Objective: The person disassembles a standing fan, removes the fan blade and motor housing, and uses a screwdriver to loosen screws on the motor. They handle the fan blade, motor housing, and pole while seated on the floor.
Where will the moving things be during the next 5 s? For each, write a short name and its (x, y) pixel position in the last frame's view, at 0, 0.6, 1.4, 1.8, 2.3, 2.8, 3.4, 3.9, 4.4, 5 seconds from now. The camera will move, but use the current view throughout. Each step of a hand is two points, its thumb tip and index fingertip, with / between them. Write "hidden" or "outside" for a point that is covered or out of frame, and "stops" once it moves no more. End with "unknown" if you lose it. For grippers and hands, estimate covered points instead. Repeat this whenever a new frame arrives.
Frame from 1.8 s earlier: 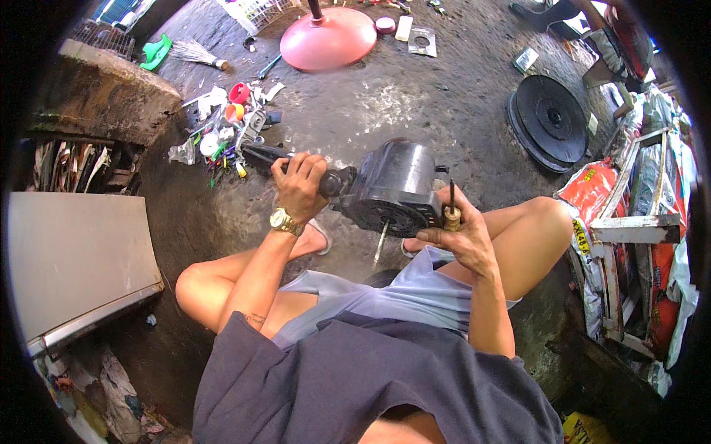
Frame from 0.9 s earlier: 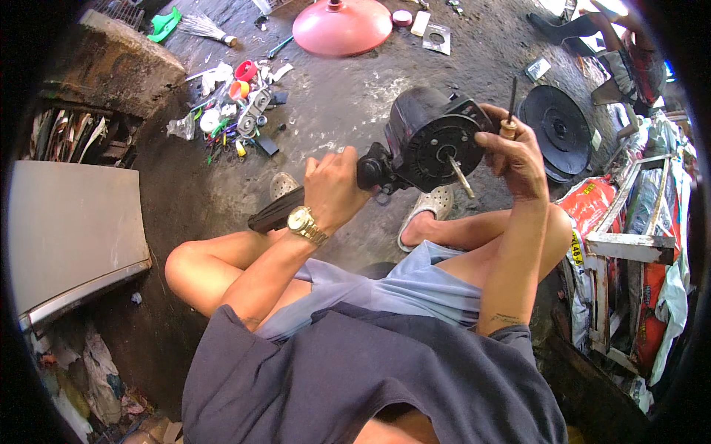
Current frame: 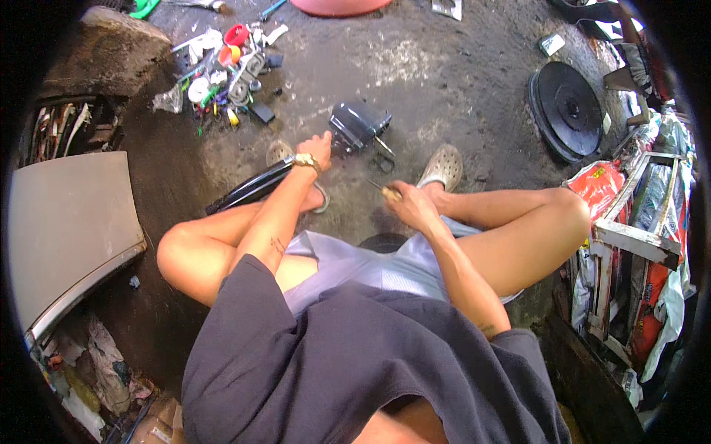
black fan motor housing with attached pole: (353, 127) (358, 128) (352, 128) (353, 121) (358, 128) (358, 128) (351, 120) (358, 154) (349, 130) (359, 128)
wooden-handled screwdriver: (388, 192) (362, 171) (355, 158) (352, 152) (369, 162) hidden hidden hidden hidden hidden
left hand: (326, 158)/(325, 139) (328, 162)/(325, 148) (331, 164)/(328, 155) (329, 165)/(329, 152) (326, 164)/(325, 149) (325, 164)/(325, 150) (327, 166)/(327, 150) (329, 170)/(329, 160) (337, 163)/(328, 135) (341, 154)/(326, 129)
right hand: (389, 198)/(391, 186) (364, 175)/(368, 169) (353, 146)/(345, 142) (367, 157)/(363, 149) (367, 165)/(372, 160) (364, 176)/(364, 173) (359, 156)/(355, 147) (355, 145)/(350, 138) (358, 170)/(359, 165) (369, 167)/(377, 167)

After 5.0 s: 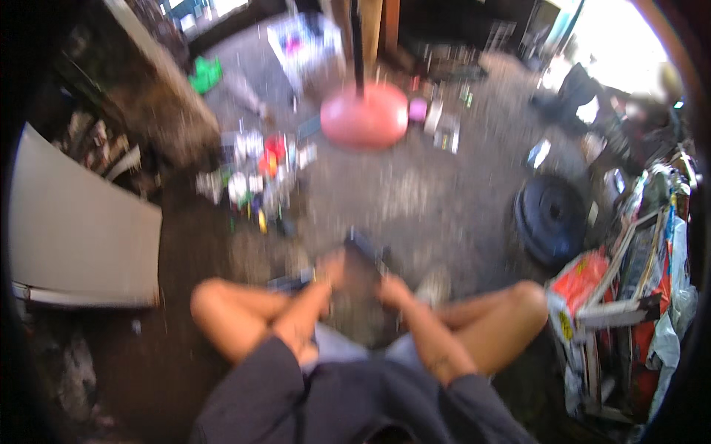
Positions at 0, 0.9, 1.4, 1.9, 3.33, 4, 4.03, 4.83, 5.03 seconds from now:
wooden-handled screwdriver: hidden (359, 290) (355, 298) (356, 301) (348, 297) (361, 299) (361, 298) (364, 298) (367, 305)
left hand: (344, 277)/(333, 253) (354, 266)/(339, 271) (354, 267)/(338, 274) (353, 269)/(336, 276) (354, 266)/(336, 274) (353, 271)/(336, 283) (353, 271)/(335, 283) (360, 268)/(347, 280) (358, 268)/(347, 280)
right hand: (368, 289)/(375, 290) (358, 292)/(361, 292) (353, 297)/(357, 297) (356, 301)/(360, 301) (348, 299)/(350, 298) (358, 299)/(362, 297) (359, 298)/(362, 297) (359, 296)/(364, 296) (361, 304)/(368, 305)

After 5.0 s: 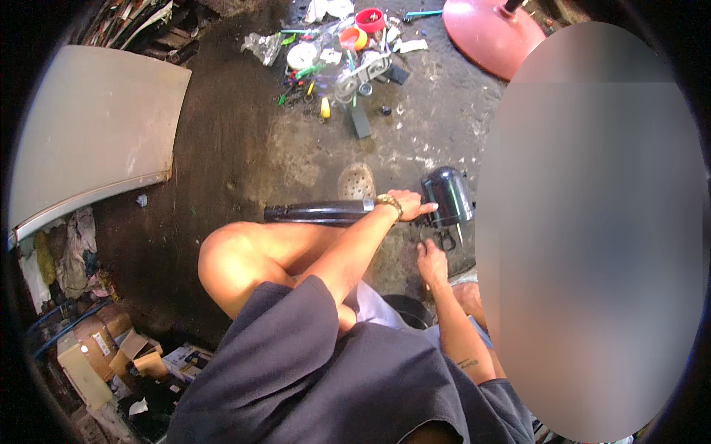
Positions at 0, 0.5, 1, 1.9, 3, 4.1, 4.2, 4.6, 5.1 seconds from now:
wooden-handled screwdriver: (422, 245) (431, 273) hidden hidden (474, 255) stops
cigarette: hidden hidden hidden hidden outside outside outside (564, 392) (548, 275)
left hand: (436, 207)/(413, 208) (431, 205)/(408, 201) (429, 195)/(405, 180) (363, 136)/(342, 133) (455, 143)/(440, 119) (441, 147)/(425, 129) (440, 147)/(425, 129) (446, 151)/(428, 135) (457, 154)/(431, 129)
right hand: (419, 244)/(424, 245) (443, 251)/(444, 251) (487, 220)/(496, 220) (534, 323)/(526, 325) unknown

